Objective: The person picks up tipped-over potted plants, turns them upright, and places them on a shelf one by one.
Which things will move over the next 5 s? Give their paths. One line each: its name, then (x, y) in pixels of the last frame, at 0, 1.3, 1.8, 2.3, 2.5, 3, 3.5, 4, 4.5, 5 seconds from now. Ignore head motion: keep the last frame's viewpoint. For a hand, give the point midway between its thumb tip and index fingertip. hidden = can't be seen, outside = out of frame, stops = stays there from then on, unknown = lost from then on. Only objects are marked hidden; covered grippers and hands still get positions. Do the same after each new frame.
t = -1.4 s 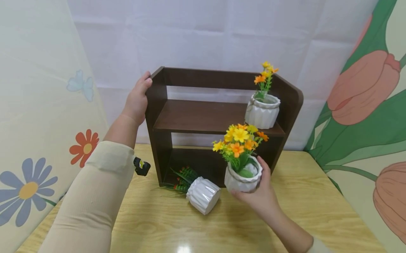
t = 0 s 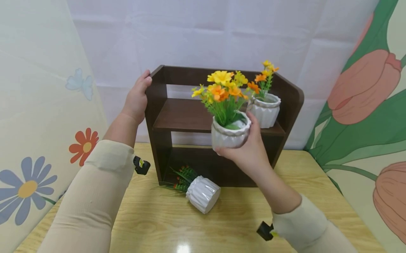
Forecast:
white pot of yellow and orange flowers: (230, 126) (222, 101) stops
right hand: (225, 130) (217, 102) (217, 101) (217, 101) (217, 101) (216, 101) (218, 101) (222, 102) (222, 107) (219, 117)

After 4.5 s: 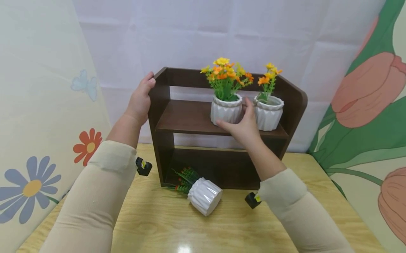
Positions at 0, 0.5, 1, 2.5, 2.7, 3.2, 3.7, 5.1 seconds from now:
right hand: (225, 109) (223, 119) (218, 129) (199, 168) (197, 173) (192, 184) (189, 189) (191, 190)

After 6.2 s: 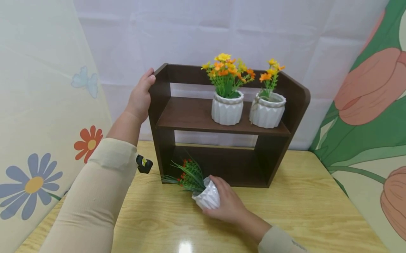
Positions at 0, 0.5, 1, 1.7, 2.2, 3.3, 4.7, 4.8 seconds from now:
white pot with grass and small red flowers: (204, 192) (207, 192) (213, 193) (221, 196) (224, 198) (224, 199) (203, 158) (200, 152)
right hand: (200, 193) (205, 194) (211, 197) (217, 199) (218, 202) (218, 203) (196, 162) (194, 156)

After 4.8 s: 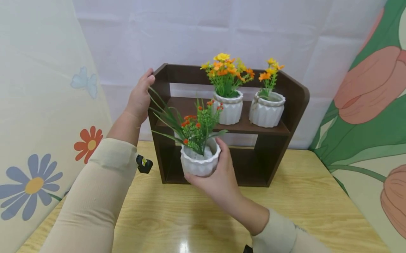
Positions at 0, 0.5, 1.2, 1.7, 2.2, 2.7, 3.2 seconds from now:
white pot with grass and small red flowers: (200, 151) (192, 121) (189, 100) (185, 95) stops
right hand: (194, 155) (187, 126) (183, 104) (179, 98) stops

